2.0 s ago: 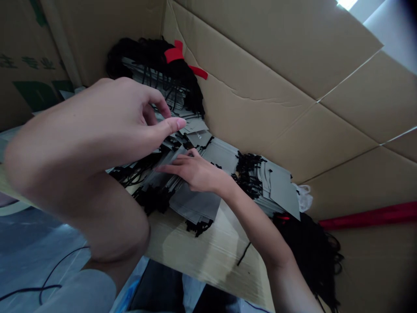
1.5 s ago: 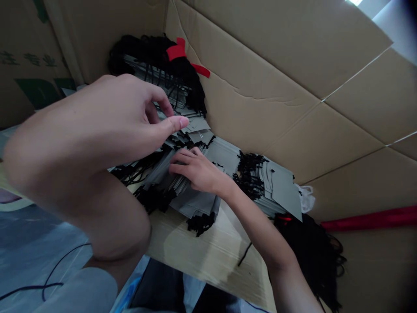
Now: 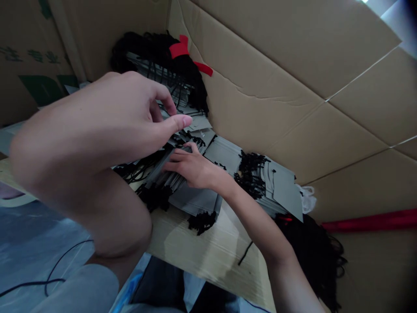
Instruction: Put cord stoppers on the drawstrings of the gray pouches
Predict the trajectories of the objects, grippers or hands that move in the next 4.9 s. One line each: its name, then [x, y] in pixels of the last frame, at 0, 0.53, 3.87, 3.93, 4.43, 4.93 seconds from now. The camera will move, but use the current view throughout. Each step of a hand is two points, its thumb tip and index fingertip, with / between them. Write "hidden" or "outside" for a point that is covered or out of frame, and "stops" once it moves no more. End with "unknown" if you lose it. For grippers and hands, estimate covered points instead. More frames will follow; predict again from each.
stack of gray drawstring pouches: [182, 187] [185, 186] [200, 184] [201, 183] [210, 177] [210, 177]
gray INTEX drawstring pouch: [225, 154] [225, 154] [225, 154] [225, 154] [225, 154] [232, 150]
left hand: [187, 119]/[168, 119] [188, 118]/[173, 118] [185, 165]/[168, 157] [185, 165]/[168, 157] [246, 161]/[217, 156] unknown
right hand: [185, 173]/[164, 171] [189, 174]/[170, 169] [223, 171]/[225, 159] [223, 171]/[224, 159] [227, 170]/[230, 165] [240, 162]/[244, 160]

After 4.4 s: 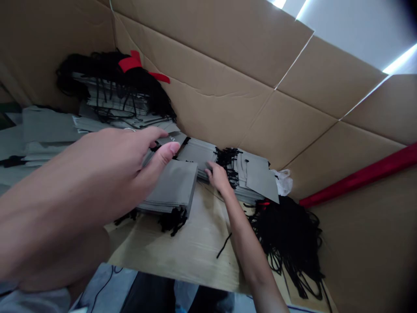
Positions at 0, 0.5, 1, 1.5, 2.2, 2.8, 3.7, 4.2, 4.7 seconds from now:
gray INTEX drawstring pouch: [199, 153] [204, 149] [255, 176] [250, 177] [240, 219] [243, 217] [242, 216] [246, 219] [248, 219]
right hand: [202, 169]/[205, 163] [213, 159]/[217, 156] [291, 156]/[282, 155] [283, 174]/[287, 153] [262, 181]/[262, 178] [262, 182]/[257, 184] [256, 189]/[255, 191] [253, 193]/[254, 193] [255, 194]/[254, 195]

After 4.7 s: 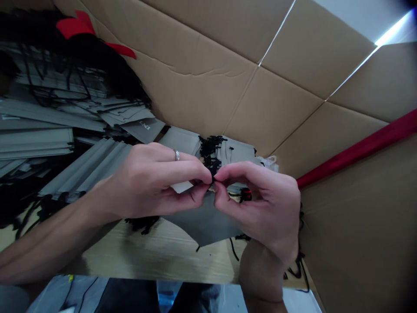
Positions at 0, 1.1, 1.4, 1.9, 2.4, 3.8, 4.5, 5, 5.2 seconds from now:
gray INTEX drawstring pouch: [205, 217] [211, 213] [205, 224] [210, 221] [212, 216] [160, 290] [212, 209] [213, 221] [213, 217]
left hand: [205, 185]/[206, 186] [206, 181]/[211, 186] [210, 182]/[214, 180] [205, 181]/[211, 185] [208, 186]/[209, 188] [197, 235]/[193, 267] [221, 184]/[222, 167] [214, 184]/[217, 186] [212, 186]/[215, 189]
right hand: [222, 184]/[217, 186] [224, 179]/[221, 184] [228, 175]/[227, 178] [228, 178]/[224, 187] [226, 182]/[226, 185] [226, 238]/[227, 225] [221, 180]/[235, 173] [231, 178]/[222, 185] [229, 182]/[223, 189]

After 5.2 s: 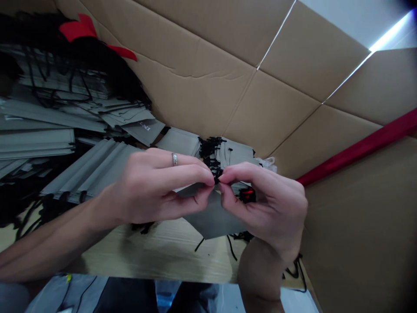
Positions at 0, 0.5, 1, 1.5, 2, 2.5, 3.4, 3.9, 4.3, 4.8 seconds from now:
gray INTEX drawstring pouch: [212, 216] [206, 214] [188, 233] [185, 252] [203, 223] [184, 241] [201, 222] [199, 216] [188, 229] [186, 261]
left hand: [211, 185]/[214, 188] [219, 180]/[223, 169] [211, 186]/[206, 203] [209, 205]/[193, 219] [207, 172]/[209, 187] [215, 159]/[203, 186] [210, 143]/[192, 174] [192, 133]/[187, 173] [204, 145]/[197, 178] [215, 179]/[218, 172]
right hand: [227, 182]/[221, 189] [233, 173]/[234, 173] [218, 197]/[226, 190] [227, 197]/[236, 190] [220, 185]/[221, 184] [208, 192]/[218, 194] [205, 195]/[204, 199] [198, 190]/[220, 189] [215, 188]/[213, 188] [220, 178]/[210, 178]

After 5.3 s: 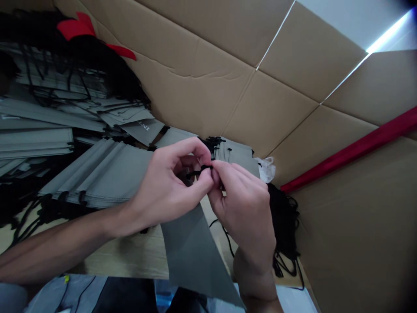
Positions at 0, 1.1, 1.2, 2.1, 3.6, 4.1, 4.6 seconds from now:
gray INTEX drawstring pouch: [193, 250] [197, 233] [210, 222] [220, 172] [208, 206] [206, 207] [210, 212]
left hand: [208, 173]/[208, 170] [214, 184]/[218, 167] [214, 190]/[222, 181] [201, 136]/[191, 152] [218, 179]/[226, 175] [207, 181]/[211, 183] [216, 181]/[214, 182]
right hand: [210, 170]/[206, 178] [230, 167]/[219, 171] [235, 166]/[225, 169] [244, 176]/[227, 174] [230, 174]/[226, 179] [225, 178]/[217, 186] [227, 182]/[225, 185]

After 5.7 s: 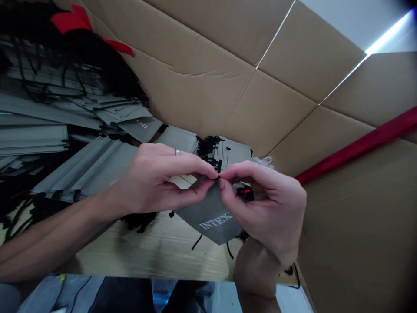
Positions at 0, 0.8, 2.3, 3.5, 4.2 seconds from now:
gray INTEX drawstring pouch: [210, 211] [203, 217] [207, 222] [204, 219] [205, 224]
left hand: [210, 180]/[216, 180] [208, 179]/[211, 179] [214, 184]/[210, 186] [208, 183]/[209, 187] [205, 184]/[206, 187]
right hand: [226, 180]/[220, 184] [223, 181]/[217, 183] [222, 184]/[221, 183] [222, 186]/[217, 189] [217, 183]/[213, 185]

